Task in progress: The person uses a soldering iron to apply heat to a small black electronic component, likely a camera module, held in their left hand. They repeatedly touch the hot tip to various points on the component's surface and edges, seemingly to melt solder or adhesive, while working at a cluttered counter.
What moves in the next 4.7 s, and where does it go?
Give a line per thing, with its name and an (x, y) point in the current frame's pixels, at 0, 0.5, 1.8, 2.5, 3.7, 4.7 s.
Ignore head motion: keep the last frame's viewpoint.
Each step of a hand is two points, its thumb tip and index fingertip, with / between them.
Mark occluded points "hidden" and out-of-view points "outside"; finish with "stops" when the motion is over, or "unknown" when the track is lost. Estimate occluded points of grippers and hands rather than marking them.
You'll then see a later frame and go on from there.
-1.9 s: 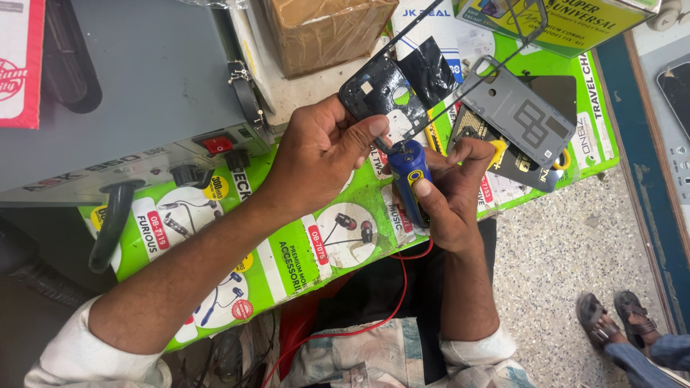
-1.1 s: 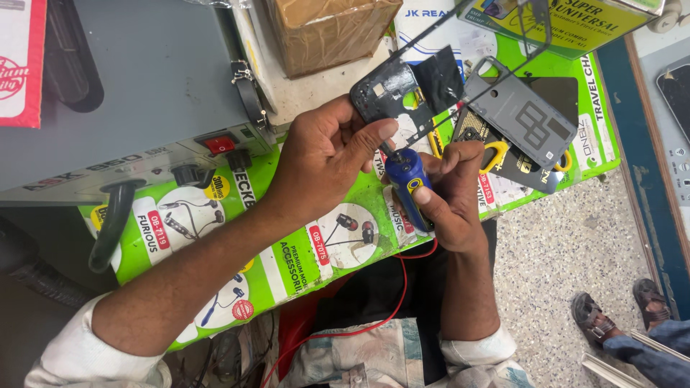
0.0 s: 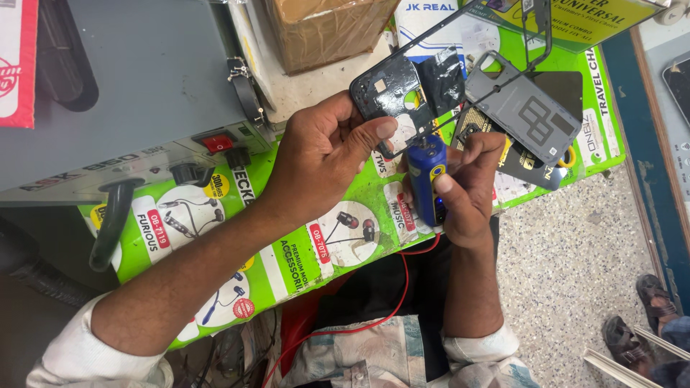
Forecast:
black phone mid-frame: (451, 59) (449, 63) (428, 49) (445, 73) (433, 82) (426, 89)
blue electric hand tool with red cable: (428, 179) (417, 184) (421, 182) (427, 181) (461, 172) (420, 129)
left hand: (390, 126)/(390, 129) (386, 126)/(385, 132) (389, 130)/(393, 136) (375, 115)/(387, 128) (351, 99)/(368, 112) (331, 107)/(344, 115)
right hand: (435, 179)/(466, 154) (421, 186)/(454, 161) (431, 182)/(460, 160) (438, 181)/(468, 158) (477, 165)/(499, 157) (449, 98)/(463, 106)

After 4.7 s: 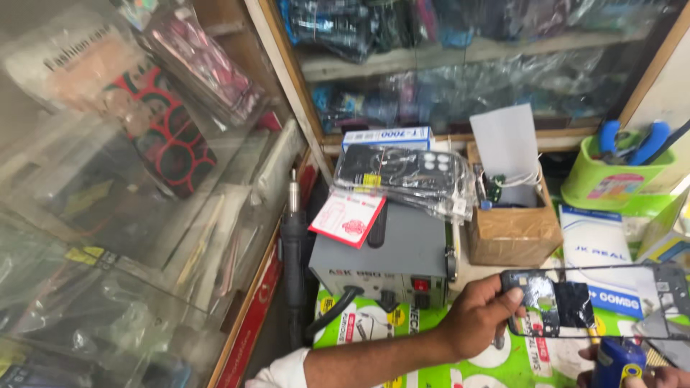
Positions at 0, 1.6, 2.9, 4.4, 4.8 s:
black phone mid-frame: (595, 304) (592, 267) (667, 378) outside outside
blue electric hand tool with red cable: (619, 366) hidden outside outside outside
left hand: (519, 294)/(527, 303) (512, 280)/(524, 274) (573, 346)/(590, 359) (612, 373)/(601, 380) (624, 386)/(599, 385)

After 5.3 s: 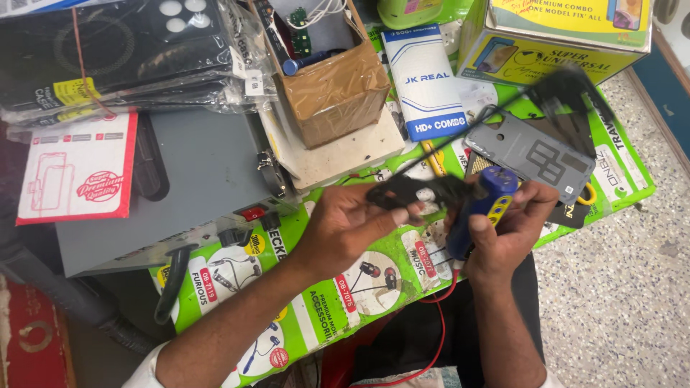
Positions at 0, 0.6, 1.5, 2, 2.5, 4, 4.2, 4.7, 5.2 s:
black phone mid-frame: (491, 145) (443, 146) (352, 178) (351, 200) (350, 196) (342, 192) (343, 194) stops
blue electric hand tool with red cable: (481, 211) (486, 204) (432, 226) (431, 225) (436, 219) (425, 220) (426, 220) (440, 216) (427, 221)
left hand: (404, 218)/(418, 204) (405, 203)/(412, 187) (404, 202)/(404, 176) (403, 205)/(399, 186) (401, 201)/(401, 176) (389, 200)/(392, 180) stops
right hand: (475, 214)/(514, 197) (478, 193)/(516, 180) (437, 230)/(464, 210) (435, 228)/(461, 211) (443, 217)/(470, 204) (428, 228)/(442, 236) (429, 228)/(443, 236) (444, 221)/(459, 233) (431, 229)/(448, 237)

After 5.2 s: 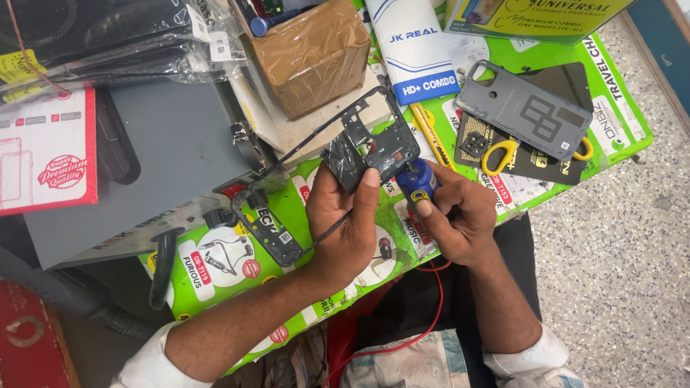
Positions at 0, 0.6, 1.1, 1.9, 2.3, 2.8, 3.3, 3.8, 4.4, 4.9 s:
black phone mid-frame: (326, 175) (323, 179) (321, 179) (325, 175) (322, 156) (332, 100) (325, 91) (335, 97) stops
blue electric hand tool with red cable: (418, 194) (413, 195) (424, 191) (454, 178) (430, 192) (412, 202) (404, 204) stops
left hand: (373, 178)/(374, 153) (372, 180)/(378, 157) (372, 184)/(376, 161) (384, 186)/(361, 163) (376, 171)/(365, 145) (364, 166)/(372, 163) (357, 151)/(355, 168) (374, 160)/(361, 161) stops
right hand: (422, 202)/(440, 209) (420, 202)/(437, 211) (427, 198)/(443, 206) (466, 175)/(479, 178) (439, 195)/(454, 203) (416, 210)/(436, 217) (410, 216)/(432, 221) (402, 217)/(427, 221) (404, 216)/(426, 219) (409, 213)/(427, 216)

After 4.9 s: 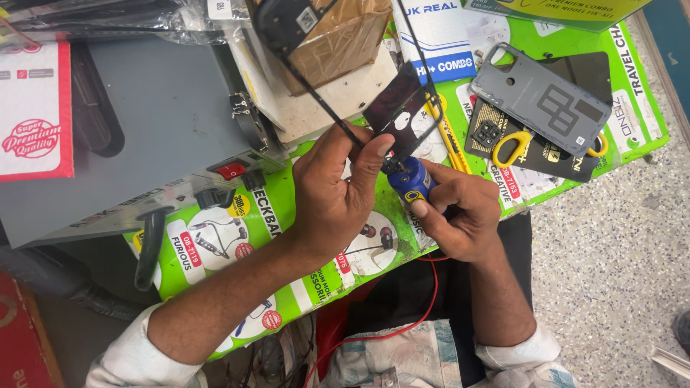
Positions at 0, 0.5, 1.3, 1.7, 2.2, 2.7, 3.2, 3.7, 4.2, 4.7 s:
black phone mid-frame: (354, 63) (354, 53) (356, 60) (343, 55) (342, 58) (334, 66) (320, 127) (340, 146) (343, 152) (323, 136)
blue electric hand tool with red cable: (412, 189) (426, 186) (420, 183) (426, 179) (417, 180) (412, 182) (421, 182) (430, 178) stops
left hand: (387, 142)/(373, 144) (364, 129)/(358, 145) (361, 134)/(357, 149) (352, 126)/(357, 142) (376, 136)/(376, 143) (382, 139)/(378, 148) (387, 145)/(393, 137) (397, 151)/(401, 135) (397, 160)/(398, 146) (391, 150)/(395, 123)
right hand: (418, 201)/(437, 207) (431, 190)/(449, 203) (421, 189)/(438, 200) (429, 183)/(445, 195) (421, 189)/(440, 199) (416, 192)/(436, 204) (426, 186)/(445, 197) (436, 175)/(458, 193) (436, 173)/(459, 191) (436, 179)/(460, 194)

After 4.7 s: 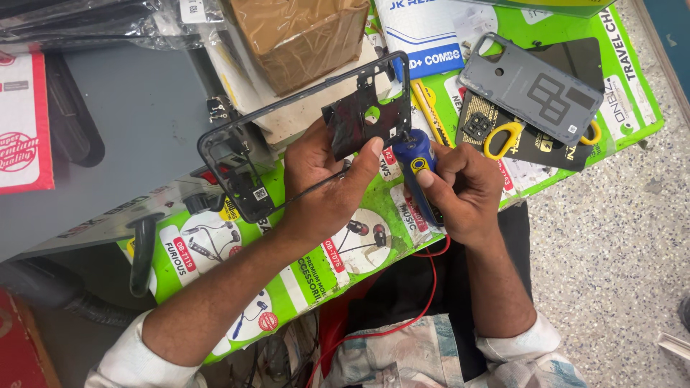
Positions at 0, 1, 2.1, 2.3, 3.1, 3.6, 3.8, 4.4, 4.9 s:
black phone mid-frame: (307, 135) (315, 65) (344, 58) (338, 60) (454, 77) (357, 107) (352, 111) (362, 116) (364, 124)
blue electric hand tool with red cable: (419, 176) (413, 189) (426, 176) (415, 182) (409, 181) (409, 175) stops
left hand: (376, 145)/(379, 118) (352, 131)/(351, 134) (355, 134)/(356, 142) (359, 137)/(357, 138) (387, 155)/(389, 133) (380, 150)/(385, 138) (377, 147)/(384, 135) (381, 148)/(388, 134) (381, 150)/(389, 133)
right hand: (424, 173)/(449, 187) (419, 195)/(447, 204) (428, 179)/(450, 191) (418, 187)/(442, 197) (412, 186)/(438, 196) stops

